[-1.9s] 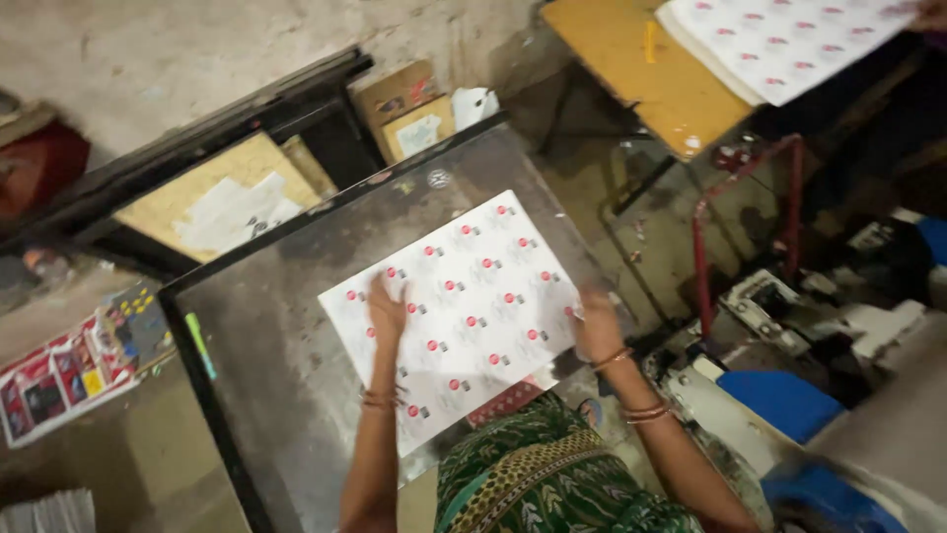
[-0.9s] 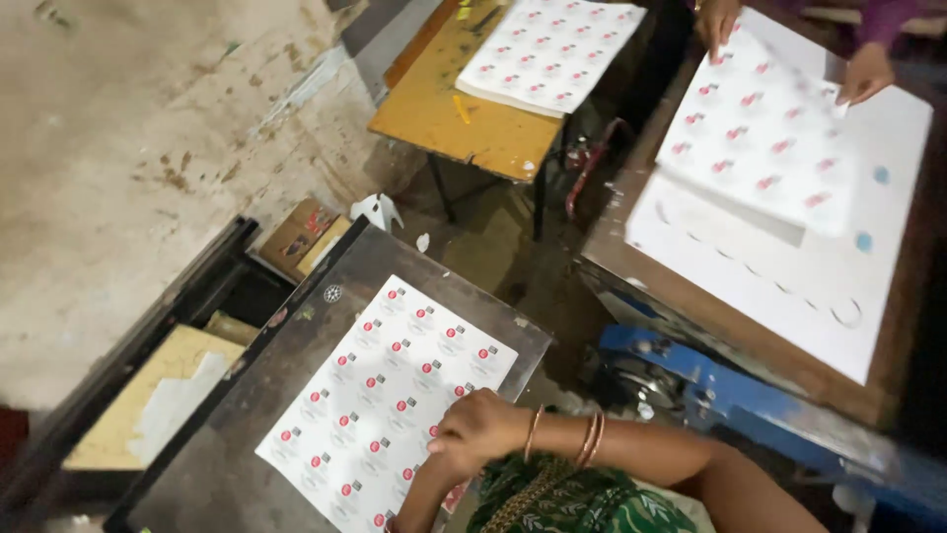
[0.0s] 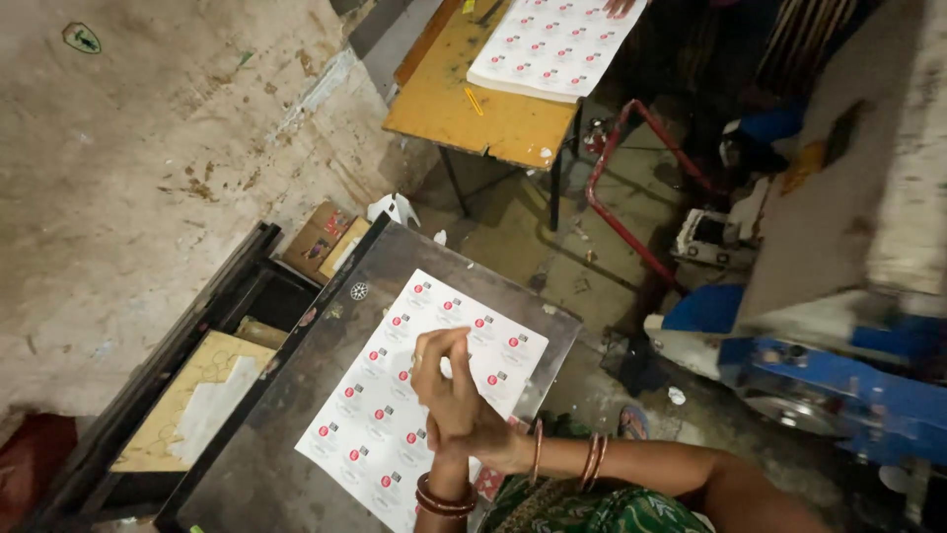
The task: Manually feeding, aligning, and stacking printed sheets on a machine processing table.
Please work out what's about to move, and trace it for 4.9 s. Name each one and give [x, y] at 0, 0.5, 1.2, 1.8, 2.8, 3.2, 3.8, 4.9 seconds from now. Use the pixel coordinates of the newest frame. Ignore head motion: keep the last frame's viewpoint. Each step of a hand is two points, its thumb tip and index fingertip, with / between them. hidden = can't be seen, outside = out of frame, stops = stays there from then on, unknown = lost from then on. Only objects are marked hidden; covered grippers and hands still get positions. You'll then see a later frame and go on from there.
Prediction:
printed label sheet: hidden hidden outside [557, 267] [449, 400] [420, 392] [420, 392] hidden
printed label sheet: hidden hidden [727, 11] [727, 11] hidden hidden outside [448, 401]
left hand: [458, 341]/[460, 340] [501, 326]/[513, 324] [576, 297]/[575, 291] [494, 356]/[481, 356] [325, 445]/[325, 434] [456, 378]/[442, 364] [567, 327]/[556, 312] [345, 462]/[316, 466]
right hand: [432, 440]/[422, 419] [518, 457]/[503, 428] outside [545, 401]/[533, 384] [556, 373]/[549, 338] [618, 365]/[616, 356] outside [554, 384]/[528, 341]

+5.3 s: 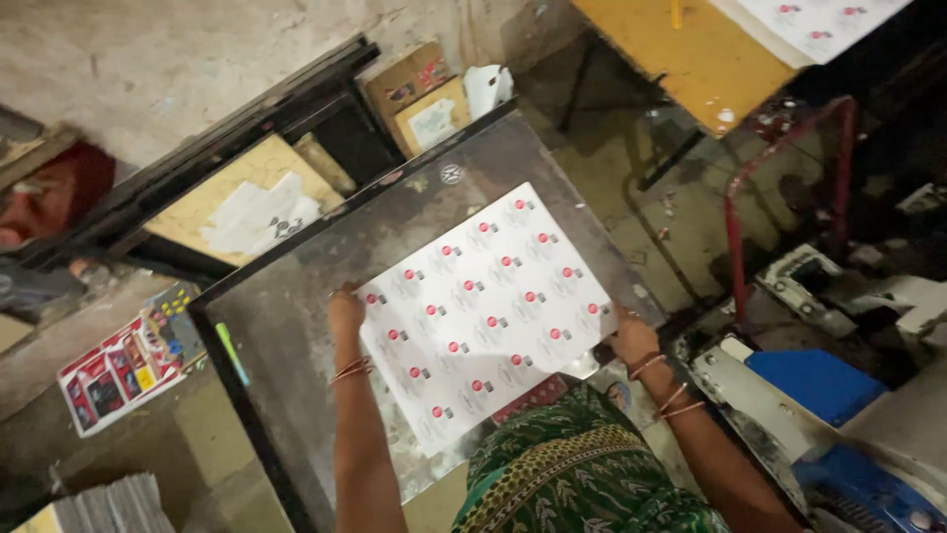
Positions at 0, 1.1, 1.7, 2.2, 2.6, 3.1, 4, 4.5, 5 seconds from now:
printed label sheet: [481, 311] [365, 292] [365, 292] hidden hidden hidden hidden hidden hidden
printed label sheet: hidden outside [513, 289] [488, 305] [491, 302] [539, 284] [539, 284] hidden hidden
printed label sheet: hidden outside hidden hidden hidden hidden [610, 256] [504, 303] [503, 303]
left hand: [351, 294]/[350, 282] [646, 316]/[642, 294] [404, 311]/[395, 304] [361, 288]/[357, 273] [403, 288]/[387, 273] [619, 291]/[619, 273] [499, 282]/[490, 287] [376, 304]/[353, 296] [406, 279]/[394, 269]
right hand: [607, 337]/[613, 301] outside [589, 350]/[579, 328] [614, 335]/[622, 290] [622, 337]/[634, 309] outside [613, 347]/[601, 326] [629, 345]/[626, 286] [630, 335]/[646, 303]

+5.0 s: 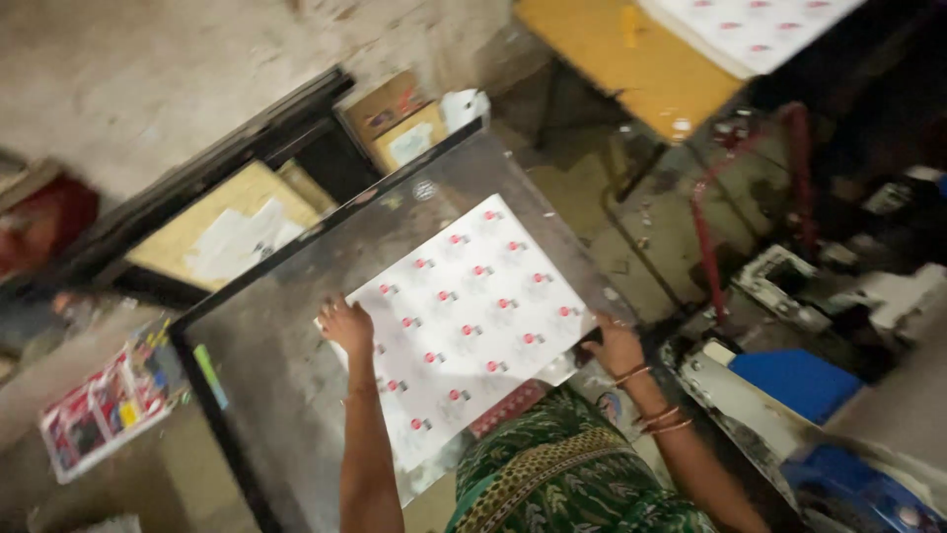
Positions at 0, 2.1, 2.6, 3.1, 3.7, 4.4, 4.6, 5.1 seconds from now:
printed label sheet: hidden [465, 313] [484, 324] [484, 324] [484, 324] hidden hidden hidden
printed label sheet: hidden hidden hidden outside [792, 282] [481, 328] [492, 323] [469, 304]
left hand: [366, 305]/[353, 295] [346, 349]/[335, 346] [408, 305]/[389, 294] [578, 288]/[570, 270] [639, 322]/[619, 302] [358, 342]/[331, 345] [364, 315]/[359, 304] [433, 303]/[419, 288]

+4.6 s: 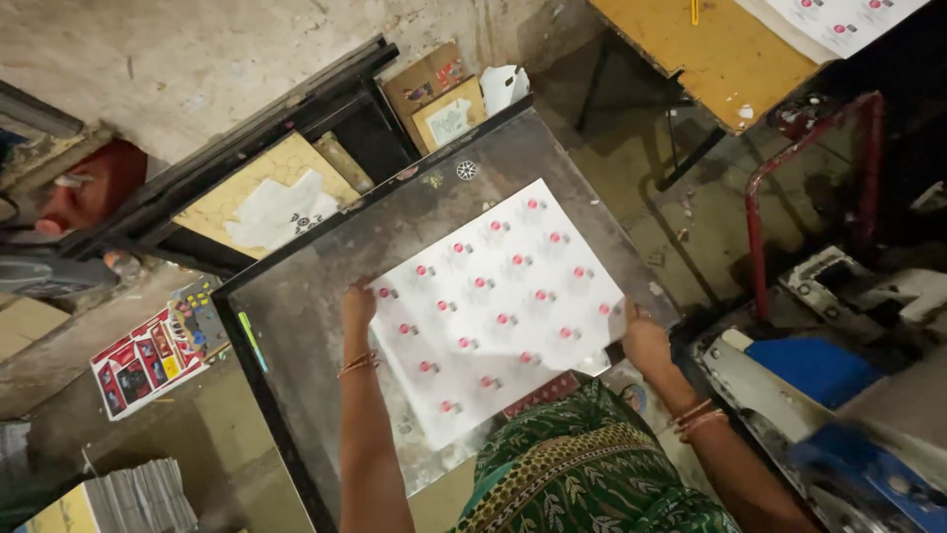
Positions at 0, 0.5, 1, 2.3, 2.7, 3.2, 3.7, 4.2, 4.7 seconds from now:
printed label sheet: [496, 308] [475, 286] [475, 286] hidden hidden hidden hidden hidden hidden
printed label sheet: outside outside outside [474, 306] [493, 306] [499, 294] [499, 294] [499, 294] hidden
printed label sheet: hidden hidden outside hidden hidden hidden outside [751, 282] [498, 307]
left hand: [370, 287]/[365, 275] [438, 282]/[426, 266] [589, 286]/[588, 268] [371, 313]/[347, 310] [376, 275]/[375, 267] [503, 285]/[497, 270] [613, 292]/[607, 275] [566, 299]/[558, 294] [375, 319]/[353, 316]
right hand: [623, 338]/[631, 301] [622, 348]/[633, 322] outside [596, 349]/[597, 300] [618, 332]/[633, 306] [741, 366]/[745, 356] outside [626, 366]/[621, 332] [594, 360]/[588, 317]

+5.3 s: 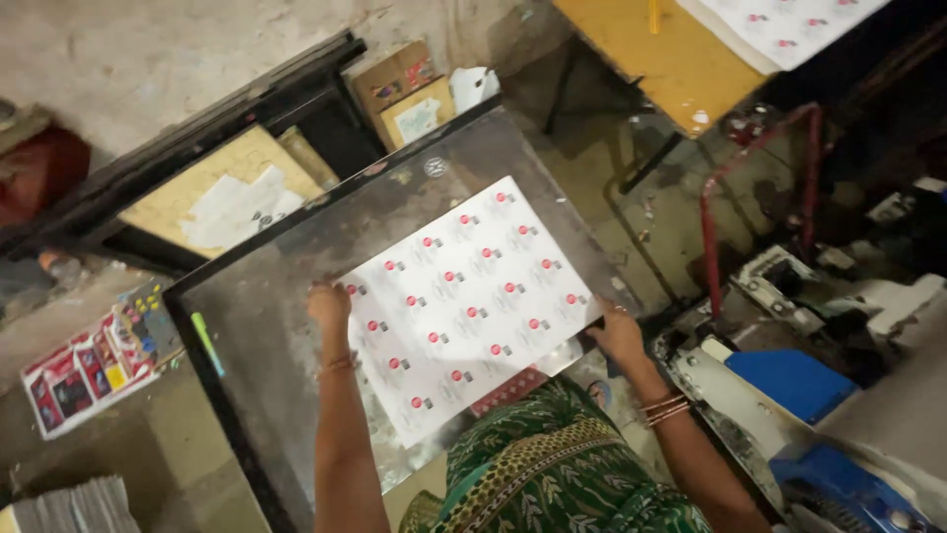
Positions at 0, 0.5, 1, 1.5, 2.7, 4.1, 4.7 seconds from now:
printed label sheet: [462, 303] [557, 282] [557, 282] [557, 282] hidden hidden hidden
printed label sheet: hidden hidden outside [570, 266] [459, 300] [459, 300] hidden
printed label sheet: hidden hidden outside outside hidden [522, 286] [487, 296]
left hand: [339, 284]/[332, 272] [571, 292]/[570, 273] [602, 300]/[599, 280] [449, 291]/[440, 291] [493, 292]/[486, 273] [398, 326]/[391, 320] [349, 291]/[347, 283]
right hand: [588, 331]/[599, 296] [915, 376]/[915, 377] [938, 320]/outside [577, 338]/[569, 307] [655, 339]/[660, 325] [592, 343]/[580, 312] [613, 320]/[620, 284]

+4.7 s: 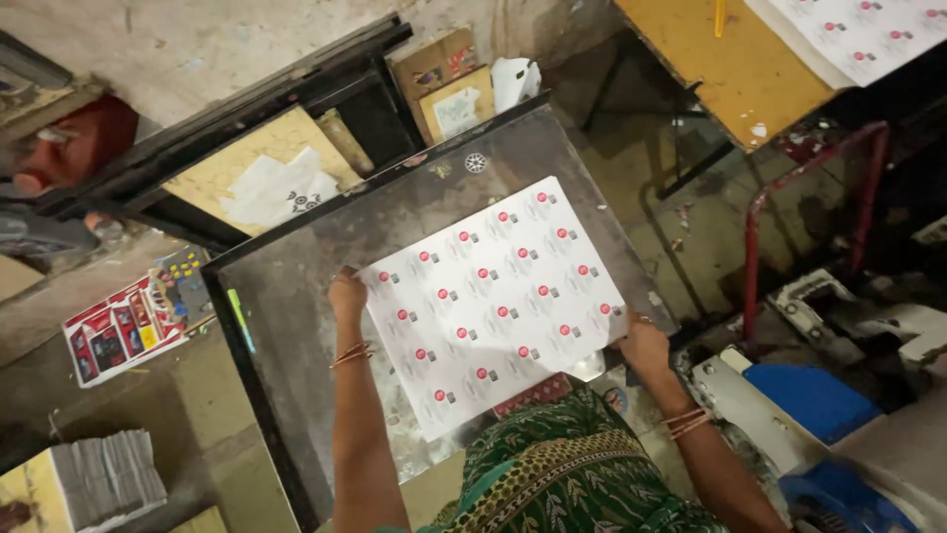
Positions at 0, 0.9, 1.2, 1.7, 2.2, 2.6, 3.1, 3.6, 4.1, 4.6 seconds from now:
printed label sheet: [491, 303] [899, 361] [899, 361] [899, 361] hidden hidden hidden hidden hidden hidden
printed label sheet: hidden outside outside [618, 277] [494, 296] [498, 304] [500, 279] [500, 279] [500, 279] hidden
printed label sheet: hidden outside outside hidden hidden hidden hidden outside [685, 282] [496, 295]
left hand: [355, 277]/[355, 269] [623, 297]/[620, 279] [639, 324]/[643, 310] [489, 283]/[481, 291] [362, 279]/[339, 261] [373, 267]/[377, 256] [580, 306]/[581, 288] [626, 306]/[623, 292] [536, 281]/[529, 278] [370, 289]/[343, 275]
right hand: [619, 340]/[630, 304] outside outside [607, 370]/[600, 327] [608, 357]/[608, 291] [614, 344]/[629, 305] [790, 389]/[809, 374] outside [617, 357]/[612, 323] [604, 349]/[610, 295]

